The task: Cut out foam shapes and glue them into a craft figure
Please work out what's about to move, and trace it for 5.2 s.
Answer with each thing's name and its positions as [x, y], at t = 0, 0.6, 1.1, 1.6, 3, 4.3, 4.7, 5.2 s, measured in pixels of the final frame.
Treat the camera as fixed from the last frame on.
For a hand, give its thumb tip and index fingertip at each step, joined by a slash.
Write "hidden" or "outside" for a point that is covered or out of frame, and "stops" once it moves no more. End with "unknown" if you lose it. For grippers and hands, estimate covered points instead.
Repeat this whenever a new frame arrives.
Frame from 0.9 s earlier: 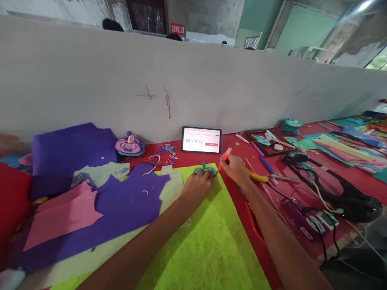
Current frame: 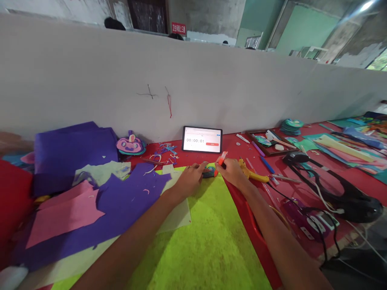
orange marker pen: [220, 163] [217, 165] [223, 161] [226, 159] [222, 162] [228, 153] [215, 154] [214, 156]
left hand: [200, 174]/[208, 164] [200, 174]/[206, 164] [200, 174]/[207, 165] [206, 179]/[215, 173] [206, 178]/[215, 174] [219, 187]/[215, 175] [221, 189]/[214, 175] [222, 189]/[214, 175]
right hand: [216, 163]/[221, 170] [212, 165]/[213, 171] [218, 162]/[222, 170] [221, 160]/[223, 166] [218, 163]/[221, 169] [223, 152]/[222, 157] [210, 155]/[213, 161] [210, 156]/[213, 163]

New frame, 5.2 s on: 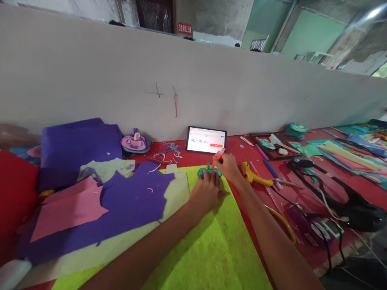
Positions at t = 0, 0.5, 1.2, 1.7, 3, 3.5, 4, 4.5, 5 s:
orange marker pen: [218, 157] [215, 158] [210, 159] [207, 160] [222, 155] [229, 162] [212, 171] [216, 170] [225, 165]
left hand: [225, 191]/[218, 176] [226, 191]/[218, 177] [227, 193]/[216, 179] [227, 193]/[215, 179] [225, 192]/[218, 178] [200, 178]/[210, 176] [202, 173]/[209, 162] [198, 176]/[210, 166] [197, 176]/[211, 169]
right hand: [214, 157]/[217, 164] [211, 157]/[212, 163] [205, 158]/[206, 163] [201, 160]/[202, 166] [215, 153]/[214, 158] [223, 161]/[221, 166] [206, 170]/[204, 173] [210, 170]/[211, 175] [220, 166]/[226, 174]

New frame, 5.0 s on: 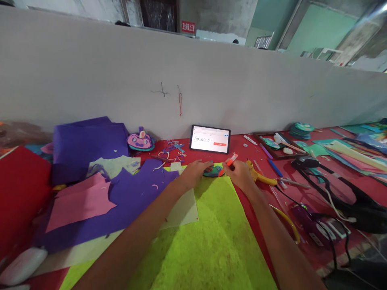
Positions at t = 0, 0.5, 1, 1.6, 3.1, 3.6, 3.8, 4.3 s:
orange marker pen: [229, 164] [228, 164] [242, 158] [248, 157] [225, 163] [227, 162] [229, 162] [233, 160]
teal foam shape template: [213, 171] [212, 171] [216, 171] [214, 161] [195, 180] [195, 180] [195, 180] [183, 175]
left hand: [201, 174]/[215, 167] [202, 174]/[215, 168] [202, 175]/[216, 166] [209, 157]/[210, 153] [184, 170]/[182, 175] [181, 183]/[178, 184] [182, 179]/[182, 182] [177, 164]/[177, 167]
right hand: [223, 164]/[230, 172] [223, 164]/[229, 173] [237, 156]/[235, 159] [245, 153]/[241, 157] [221, 163]/[220, 165] [223, 163]/[223, 166] [225, 161]/[224, 164] [227, 159]/[227, 162]

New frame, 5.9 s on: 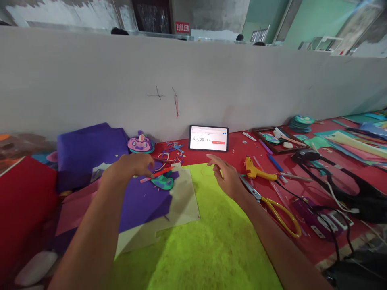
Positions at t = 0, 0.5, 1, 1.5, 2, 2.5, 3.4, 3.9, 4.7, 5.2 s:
red and yellow handled scissors: [265, 202] [263, 202] [264, 199] [248, 197] [258, 184] [267, 172] [255, 176] [248, 178] [241, 179] [233, 182]
left hand: [150, 174]/[149, 173] [199, 171]/[200, 165] [199, 169]/[197, 166] [202, 166]/[203, 167] stops
right hand: [217, 168]/[207, 156] [271, 212]/[273, 212] [279, 214]/[273, 202] [254, 203]/[251, 195] unknown

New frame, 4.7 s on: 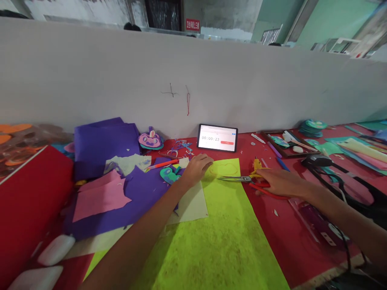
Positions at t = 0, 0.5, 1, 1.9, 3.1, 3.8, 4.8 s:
red and yellow handled scissors: [250, 180] [242, 182] [238, 185] [232, 181] [229, 178] [238, 175] [236, 174]
large lime green foam sheet: [217, 234] [217, 233] [217, 236] [218, 236] [218, 235] [191, 257] [191, 257]
small lime foam piece with traced outline: hidden hidden [223, 166] [220, 157] [205, 149] [202, 147] [196, 145]
left hand: [212, 163]/[214, 164] [212, 162]/[214, 164] [209, 160]/[212, 162] [206, 159]/[208, 161] [200, 154]/[200, 156] [200, 153]/[200, 155] [193, 144]/[190, 149]
right hand: [256, 190]/[252, 179] [247, 189]/[246, 181] [239, 194]/[246, 187] [231, 190]/[242, 186] [227, 185]/[237, 185] [235, 183]/[245, 184] [230, 182]/[242, 186]

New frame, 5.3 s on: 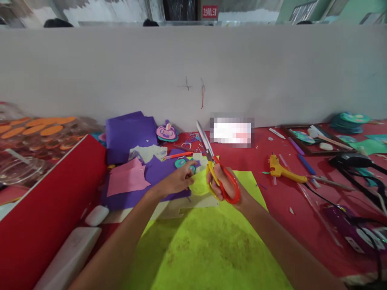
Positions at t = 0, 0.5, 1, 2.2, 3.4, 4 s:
red and yellow handled scissors: [212, 161] [214, 171] [210, 175] [214, 176] stops
small lime foam piece with traced outline: [200, 182] [191, 150] [183, 131] [187, 134] [186, 134] [183, 132]
left hand: [200, 179]/[201, 168] [192, 152]/[192, 147] [189, 134]/[189, 132] [204, 142]/[206, 138] [205, 141]/[205, 144] [200, 136]/[201, 138]
right hand: [217, 164]/[210, 183] [222, 174]/[207, 190] [214, 177]/[204, 193] [215, 183]/[209, 197] [214, 187]/[210, 199] [211, 188]/[209, 195]

